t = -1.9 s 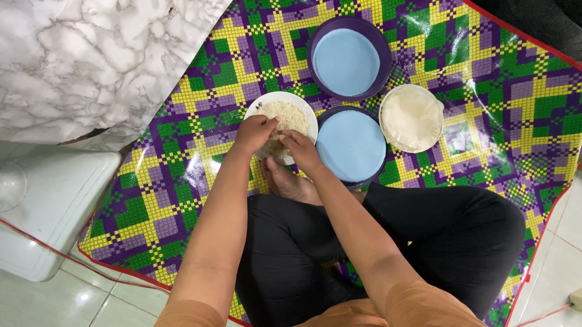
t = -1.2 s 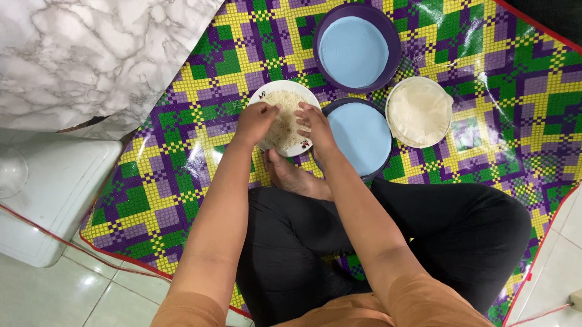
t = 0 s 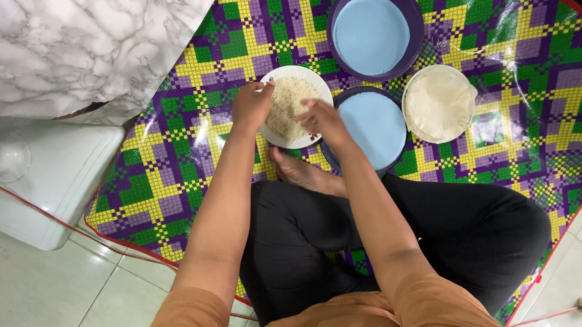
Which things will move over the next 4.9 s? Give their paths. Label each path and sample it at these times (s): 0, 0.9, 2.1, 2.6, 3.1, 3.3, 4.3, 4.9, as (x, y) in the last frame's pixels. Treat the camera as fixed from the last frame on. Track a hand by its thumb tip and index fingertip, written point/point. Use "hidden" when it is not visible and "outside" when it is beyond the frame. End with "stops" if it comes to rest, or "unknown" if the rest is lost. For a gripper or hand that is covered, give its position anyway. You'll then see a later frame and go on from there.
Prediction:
left hand: (277, 82)/(267, 87) (291, 82)/(283, 83) (296, 74)/(290, 93) (293, 83)/(290, 95) (298, 88)/(293, 90) (300, 99)/(292, 90) (282, 109)/(290, 91) (289, 105)/(295, 88)
right hand: (311, 100)/(301, 101) (330, 86)/(323, 83) (303, 85)/(310, 91) (302, 91)/(300, 89) (303, 91)/(303, 88) (306, 89)/(302, 86) (306, 88)/(321, 84) (298, 114)/(302, 99)

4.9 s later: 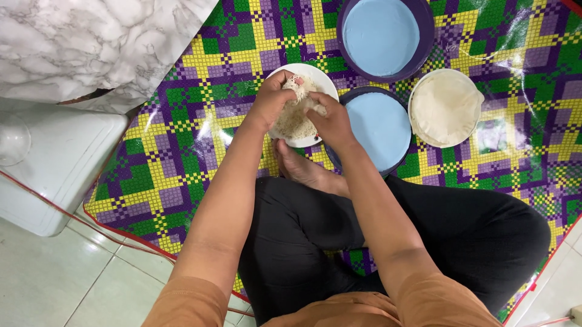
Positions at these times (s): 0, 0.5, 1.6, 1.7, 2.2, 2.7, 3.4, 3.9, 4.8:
left hand: (294, 101)/(301, 85) (291, 97)/(299, 88) (305, 99)/(302, 108) (302, 93)/(298, 103) (287, 107)/(296, 102) (287, 107)/(294, 103) (286, 124)/(293, 122) (289, 114)/(296, 107) (284, 122)/(296, 82)
right hand: (303, 110)/(308, 96) (319, 119)/(321, 106) (330, 90)/(317, 93) (323, 85)/(315, 87) (298, 125)/(298, 105) (301, 129)/(301, 115) (300, 141)/(301, 124) (304, 119)/(301, 102) (291, 132)/(301, 77)

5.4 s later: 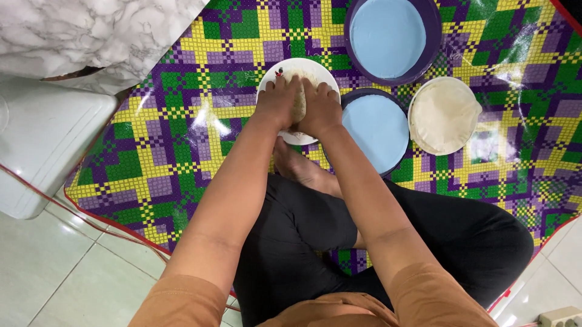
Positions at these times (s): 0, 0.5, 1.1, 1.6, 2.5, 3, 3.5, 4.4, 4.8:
left hand: (283, 122)/(297, 76) (287, 115)/(290, 92) (290, 114)/(298, 92) (289, 105)/(302, 84) (285, 100)/(300, 85) (290, 100)/(307, 79) (292, 102)/(304, 75) (283, 82)/(296, 69) (282, 83)/(290, 71)
right hand: (288, 128)/(305, 80) (298, 120)/(304, 86) (302, 115)/(312, 94) (310, 107)/(322, 85) (319, 113)/(319, 86) (310, 114)/(315, 86) (302, 121)/(298, 98) (278, 119)/(269, 116) (304, 104)/(294, 101)

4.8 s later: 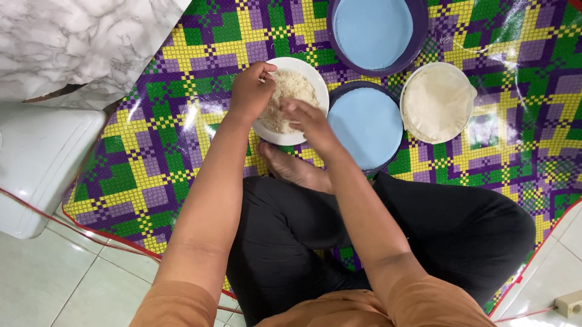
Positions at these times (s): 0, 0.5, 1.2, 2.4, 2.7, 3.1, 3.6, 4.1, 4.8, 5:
left hand: (268, 82)/(276, 69) (283, 68)/(274, 54) (271, 83)/(278, 88) (271, 68)/(279, 75) (270, 70)/(280, 82) (280, 68)/(288, 82) (279, 73)/(284, 85) (274, 67)/(281, 82) (268, 67)/(277, 81) (267, 68)/(276, 82)
right hand: (290, 102)/(281, 99) (344, 97)/(332, 87) (375, 119)/(343, 107) (344, 87)/(313, 81) (336, 91)/(305, 88) (342, 77)/(315, 73) (341, 85)/(321, 83) (350, 86)/(319, 80) (338, 77)/(305, 78) (339, 80)/(307, 80)

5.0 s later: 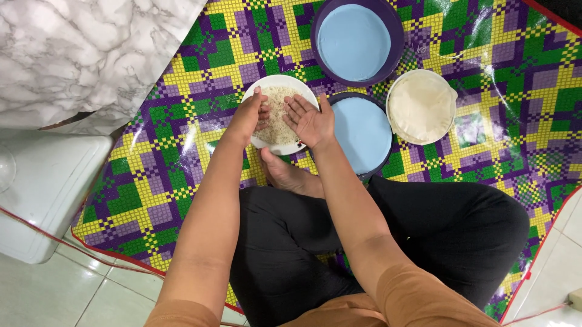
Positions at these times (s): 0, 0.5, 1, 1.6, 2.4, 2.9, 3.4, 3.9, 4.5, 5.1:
left hand: (257, 87)/(267, 99) (255, 87)/(260, 99) (262, 87)/(262, 85) (274, 94)/(270, 93) (273, 86)/(273, 89) (273, 93)/(272, 103) (275, 101)/(266, 98) (268, 120)/(271, 102) (272, 124)/(275, 102) (285, 130)/(284, 122)
right hand: (325, 93)/(295, 95) (340, 96)/(314, 94) (320, 102)/(311, 95) (319, 98)/(301, 95) (304, 94)/(286, 92) (303, 95)/(289, 90) (330, 116)/(316, 108) (334, 114)/(317, 106) (306, 127)/(316, 104) (300, 121)/(310, 101)

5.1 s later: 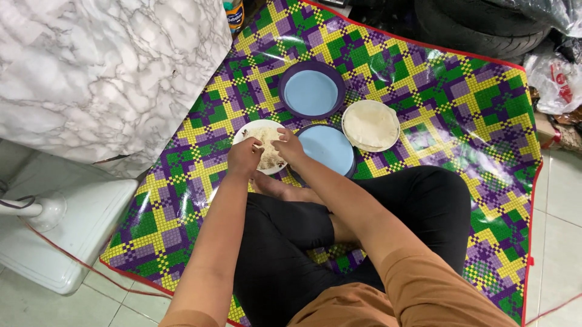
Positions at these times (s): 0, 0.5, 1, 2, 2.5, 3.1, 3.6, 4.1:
left hand: (262, 151)/(261, 146) (263, 150)/(260, 147) (262, 153)/(253, 134) (296, 167)/(288, 131) (295, 153)/(278, 121) (317, 153)/(302, 123) (351, 133)/(336, 127) (333, 135)/(336, 137)
right hand: (271, 142)/(279, 130) (308, 146)/(308, 122) (353, 137)/(364, 96) (351, 119)/(370, 83) (407, 88)/(442, 71) (398, 97)/(399, 87) (389, 112)/(391, 96) (389, 114)/(390, 97)

